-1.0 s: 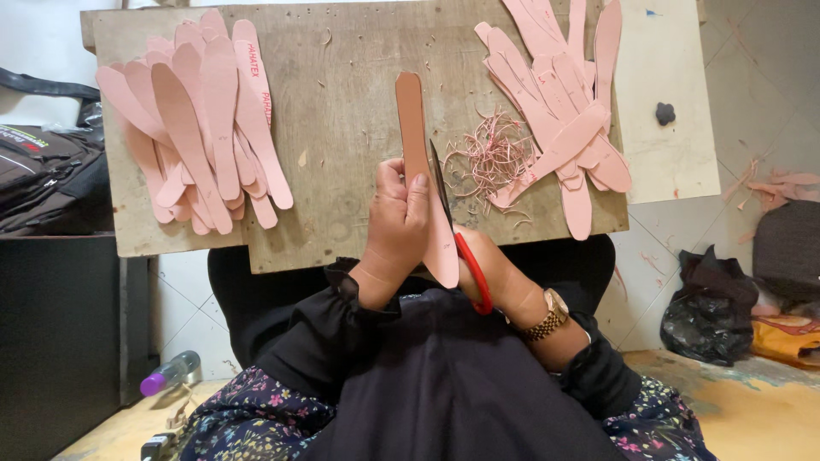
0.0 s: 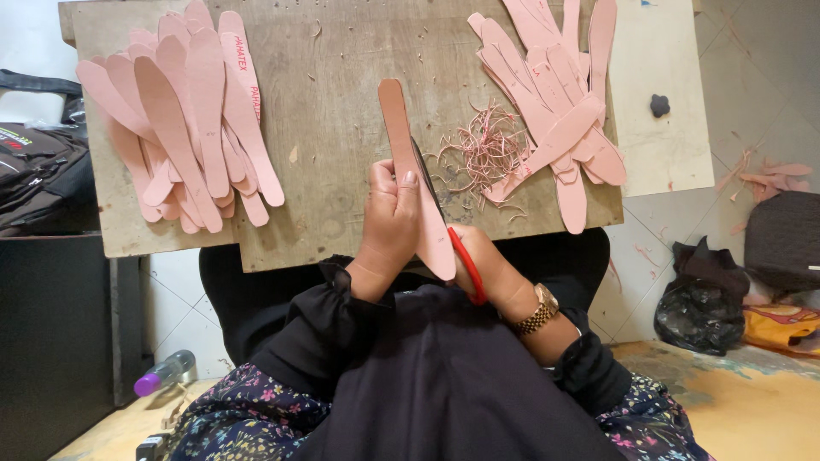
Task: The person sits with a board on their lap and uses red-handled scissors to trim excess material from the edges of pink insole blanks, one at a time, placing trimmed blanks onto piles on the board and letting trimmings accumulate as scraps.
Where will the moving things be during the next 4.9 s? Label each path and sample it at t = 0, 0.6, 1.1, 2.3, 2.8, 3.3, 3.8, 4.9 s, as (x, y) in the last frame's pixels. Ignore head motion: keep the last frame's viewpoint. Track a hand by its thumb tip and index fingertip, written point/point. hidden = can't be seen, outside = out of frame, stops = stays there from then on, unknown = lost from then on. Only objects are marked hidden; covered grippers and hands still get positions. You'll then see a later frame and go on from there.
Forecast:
pink insole blank: (413, 182) (420, 185) (425, 188) (419, 210) (423, 209) (422, 207) (430, 213) (433, 216)
red-handled scissors: (445, 223) (446, 214) (448, 207) (438, 219) (438, 210) (432, 203) (436, 196) (430, 187)
left hand: (412, 174)/(408, 169) (415, 177)/(416, 175) (423, 179)/(425, 175) (396, 163)/(405, 177) (402, 165)/(406, 184) (399, 164)/(404, 180) (407, 169)/(418, 184) (408, 172)/(419, 186)

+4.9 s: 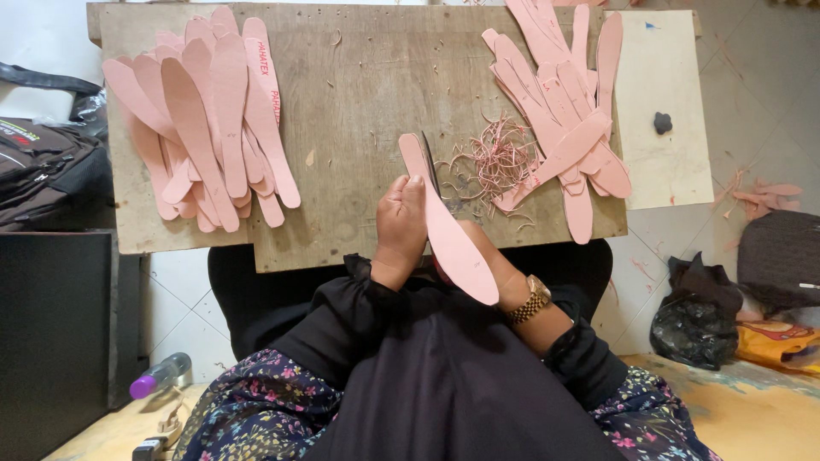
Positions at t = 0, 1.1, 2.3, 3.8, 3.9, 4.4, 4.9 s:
pink insole blank: (441, 223) (445, 241) (460, 258) (436, 265) (434, 264) (429, 249) (400, 209)
red-handled scissors: (438, 195) (440, 209) (454, 210) (454, 205) (454, 205) (470, 198) (501, 172)
left hand: (418, 179)/(428, 193) (407, 172)/(417, 187) (424, 180)/(438, 189) (430, 183)/(443, 191) (433, 180)/(442, 193) (439, 197)/(434, 189) (423, 194)/(434, 183)
right hand: (433, 243)/(439, 261) (433, 251)/(436, 253) (441, 226)/(434, 235) (447, 223)/(447, 237) (448, 222)/(449, 236) (457, 215)/(466, 234) (475, 194)/(469, 198)

